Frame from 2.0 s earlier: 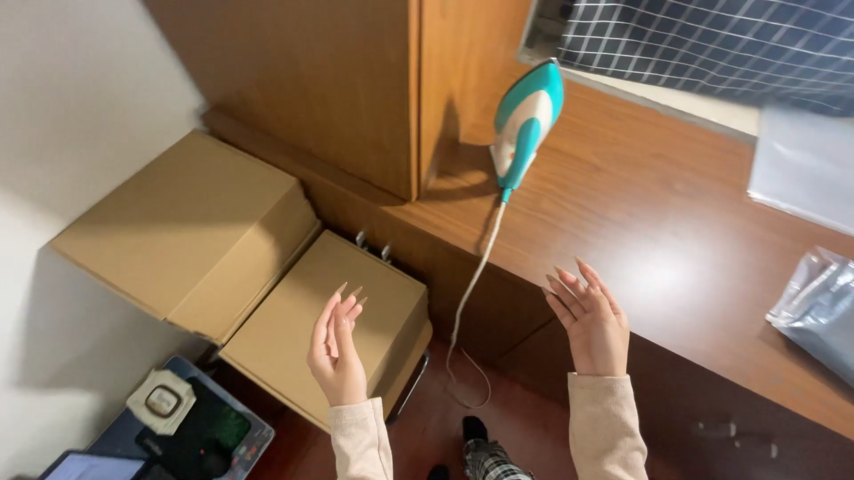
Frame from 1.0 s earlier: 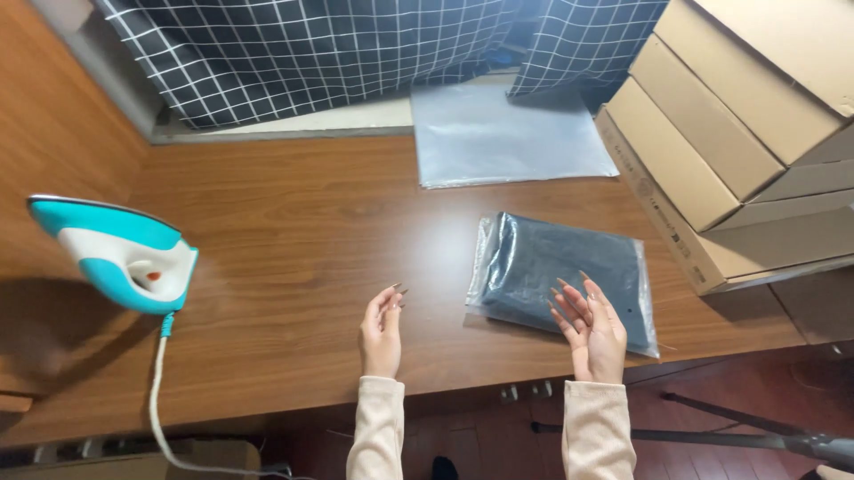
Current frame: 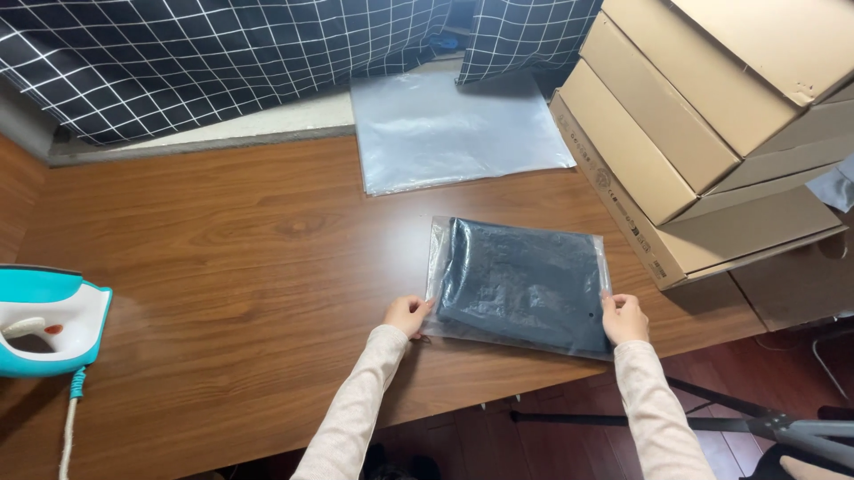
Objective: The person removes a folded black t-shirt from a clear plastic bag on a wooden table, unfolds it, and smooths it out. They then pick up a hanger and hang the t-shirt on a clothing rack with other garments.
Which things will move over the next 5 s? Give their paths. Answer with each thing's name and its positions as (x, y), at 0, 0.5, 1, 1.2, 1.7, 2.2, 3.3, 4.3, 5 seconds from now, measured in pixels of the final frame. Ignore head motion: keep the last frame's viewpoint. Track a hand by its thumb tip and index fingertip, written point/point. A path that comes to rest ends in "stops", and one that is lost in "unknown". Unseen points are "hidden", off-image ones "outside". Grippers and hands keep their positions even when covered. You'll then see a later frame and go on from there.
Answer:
clear plastic zip bag: (516, 287) (475, 286) (390, 272) (382, 265) (337, 297) (301, 287) (300, 288) (297, 247) (300, 230)
folded black t-shirt: (520, 287) (476, 285) (391, 272) (382, 265) (334, 299) (293, 291) (293, 289) (291, 246) (293, 228)
left hand: (431, 303)/(429, 312) (379, 311)/(378, 316) (282, 314)/(284, 314) (262, 291)/(266, 287) (199, 324)/(197, 311) (109, 417)/(110, 403) (212, 352)/(226, 367) (188, 300)/(174, 279) (207, 290)/(206, 279)
right hand: (605, 297)/(613, 300) (551, 282)/(554, 289) (462, 258)/(466, 263) (448, 261)/(456, 267) (324, 382)/(323, 381) (194, 371)/(195, 363) (359, 225)/(372, 224) (368, 241)/(367, 227) (362, 240)/(361, 237)

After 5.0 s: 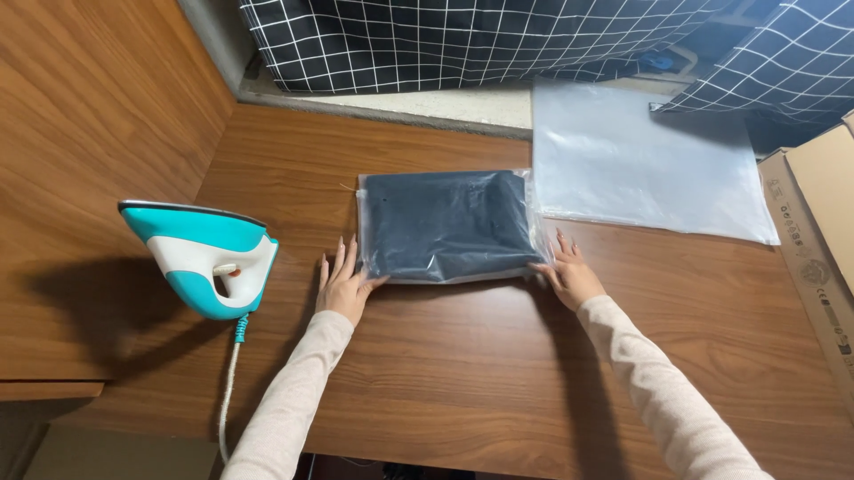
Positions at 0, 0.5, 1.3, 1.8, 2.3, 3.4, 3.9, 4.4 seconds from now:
clear plastic zip bag: (450, 227) (452, 206) (450, 282) (454, 300) (454, 303) stops
folded black t-shirt: (448, 225) (446, 191) (442, 221) stops
left hand: (378, 278)/(373, 263) (360, 188)/(356, 225) (371, 304)/(358, 285) (366, 390)/(364, 388) (347, 428)/(348, 425) (338, 426)/(350, 456) (327, 421)/(336, 457) (326, 417)/(330, 458)
right hand: (535, 268)/(530, 262) (551, 188)/(549, 219) (555, 277)/(549, 282) (553, 392)/(543, 386) (568, 427)/(553, 410) (335, 431)/(351, 463) (397, 427)/(411, 455) (509, 419)/(522, 455)

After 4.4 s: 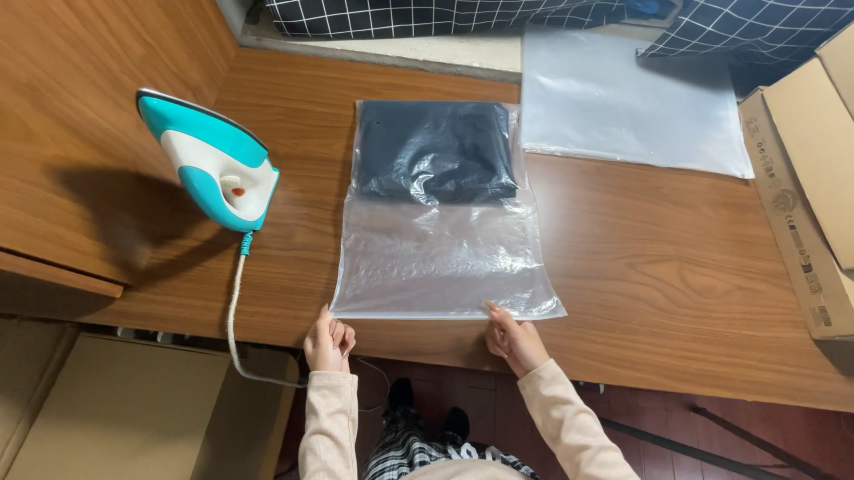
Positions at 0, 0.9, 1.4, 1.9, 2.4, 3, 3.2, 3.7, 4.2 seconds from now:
clear plastic zip bag: (442, 211) (441, 212) (445, 214) (447, 212) (475, 218) (477, 217) (475, 217) (473, 204) (514, 221)
folded black t-shirt: (435, 152) (435, 152) (435, 152) (435, 152) (437, 162) (440, 166) (438, 167) (434, 160) (446, 205)
left hand: (326, 306)/(330, 338) (327, 308)/(337, 346) (422, 341)/(413, 301) (409, 301)/(397, 303) (512, 319)/(496, 316) (418, 275)/(414, 288) (437, 286)/(434, 295) (396, 248)/(399, 256) (370, 184)/(370, 189)
right hand: (490, 310)/(501, 338) (510, 319)/(505, 318) (508, 298)/(503, 313) (475, 324)/(460, 348) (480, 248)/(485, 237) (473, 175)/(481, 195) (471, 163)/(489, 187) (441, 143)/(482, 171) (485, 179)/(489, 170)

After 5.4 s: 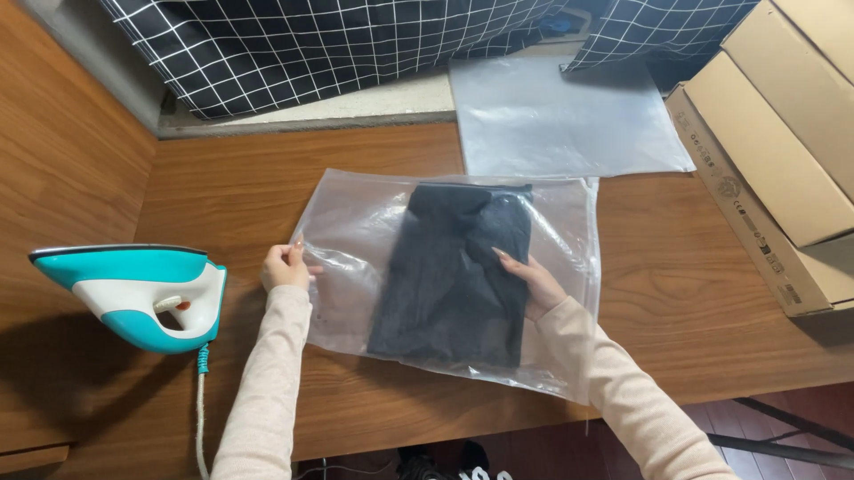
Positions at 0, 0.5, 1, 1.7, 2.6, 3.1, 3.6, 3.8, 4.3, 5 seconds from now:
clear plastic zip bag: (447, 277) (422, 276) (425, 280) (422, 274) (439, 239) (416, 229) (393, 233) (378, 232) (376, 233) (363, 239)
folded black t-shirt: (456, 275) (530, 273) (627, 295) (662, 302) stops
left hand: (308, 246)/(306, 250) (275, 251)/(274, 256) (286, 248)/(287, 259) (400, 312)/(379, 276) (424, 312)/(402, 257) (392, 291)/(394, 301) (393, 323)/(403, 342) (363, 321)/(373, 341) (409, 321)/(419, 341) (462, 333)/(460, 359)
right hand: (495, 256)/(494, 242) (582, 264)/(577, 253) (673, 282)/(675, 259) (604, 272)/(609, 250) (540, 269)/(539, 268) (454, 310)/(456, 318) (422, 320)/(420, 329) (488, 309)/(466, 328) (475, 323)/(469, 350) (459, 331)/(456, 355)

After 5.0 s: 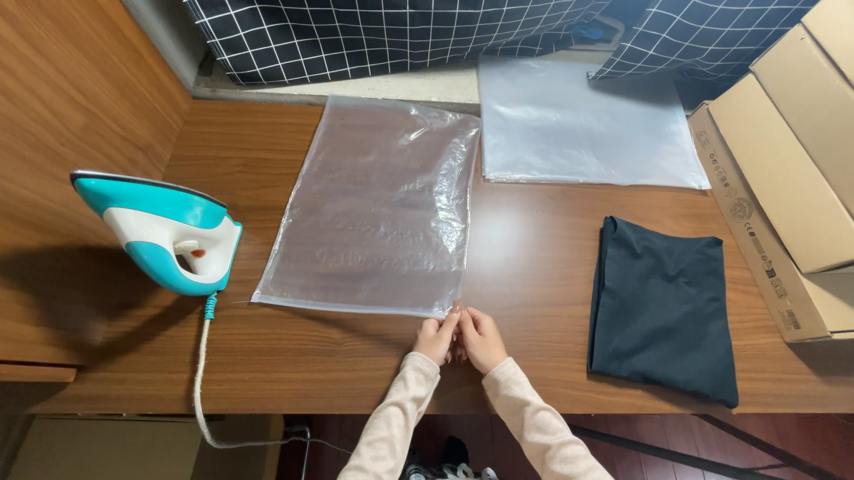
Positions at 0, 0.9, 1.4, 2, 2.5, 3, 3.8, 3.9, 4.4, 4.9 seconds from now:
clear plastic zip bag: (379, 209) (397, 215) (420, 216) (431, 230) (406, 266) (429, 289) (427, 282) stops
left hand: (463, 312)/(458, 338) (402, 297)/(402, 326) (333, 309)/(333, 335) (408, 360)/(406, 380) (378, 318)/(377, 318) (442, 339)/(438, 299) (368, 338)/(350, 307) (343, 344)/(323, 311) (392, 314)/(378, 280) (405, 280)/(394, 248)
right hand: (460, 308)/(454, 331) (497, 304)/(497, 327) (538, 299)/(538, 322) (478, 306)/(489, 289) (496, 306)/(488, 283) (519, 294)/(528, 266) (489, 322)/(490, 291) (508, 320)/(511, 289) (475, 293)/(478, 263) (443, 268)/(443, 239)

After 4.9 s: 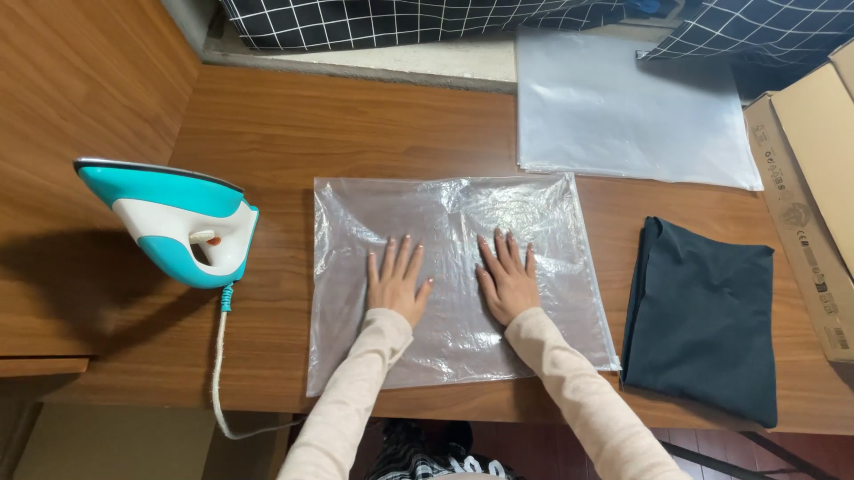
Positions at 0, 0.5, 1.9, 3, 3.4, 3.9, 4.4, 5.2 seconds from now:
clear plastic zip bag: (455, 277) (455, 277) (455, 277) (455, 277) (449, 279) (452, 282) (454, 274) (573, 176)
left hand: (433, 280)/(423, 245) (364, 250)/(339, 222) (356, 197)/(337, 170) (396, 305)/(381, 272) (331, 307)/(321, 283) (321, 282)/(306, 285) (316, 278)/(305, 280) (447, 159)/(437, 162)
right hand: (475, 270)/(477, 238) (543, 248)/(555, 220) (536, 195)/(544, 173) (518, 293)/(521, 264) (579, 291)/(581, 270) (584, 285)/(600, 286) (598, 280)/(603, 278) (744, 199)/(751, 200)

